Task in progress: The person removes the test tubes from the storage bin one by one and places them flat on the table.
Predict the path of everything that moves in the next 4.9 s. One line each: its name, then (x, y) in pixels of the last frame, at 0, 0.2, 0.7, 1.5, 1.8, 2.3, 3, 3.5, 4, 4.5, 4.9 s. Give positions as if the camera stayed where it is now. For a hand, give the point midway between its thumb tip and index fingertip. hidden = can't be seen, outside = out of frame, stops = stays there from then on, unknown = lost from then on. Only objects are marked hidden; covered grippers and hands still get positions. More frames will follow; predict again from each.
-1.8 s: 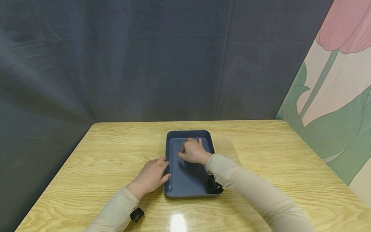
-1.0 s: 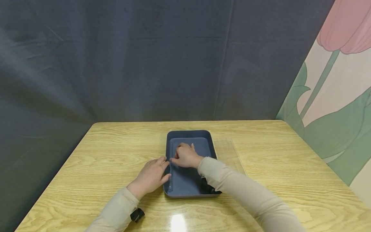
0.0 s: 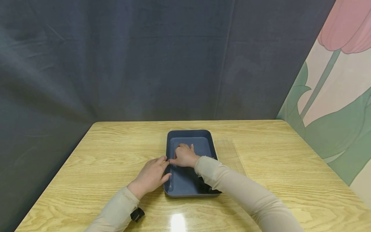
clear glass test tube: (172, 164) (172, 164) (173, 163) (178, 163) (179, 162) (179, 160) (183, 158) (187, 155) (190, 154) (195, 152) (199, 152)
right hand: (177, 163) (178, 163) (178, 162) (181, 161) (182, 160) (184, 159) (187, 158) (191, 156) (195, 155) (199, 153) (204, 152)

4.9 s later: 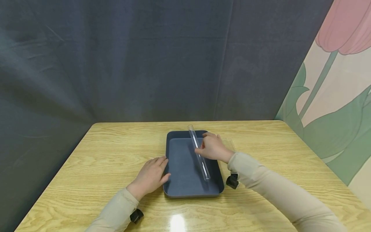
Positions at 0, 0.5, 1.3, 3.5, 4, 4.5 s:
clear glass test tube: (199, 152) (203, 152) (211, 153) (231, 154) (235, 154) (238, 154)
right hand: (204, 153) (209, 153) (216, 152) (236, 154) (240, 155) (244, 156)

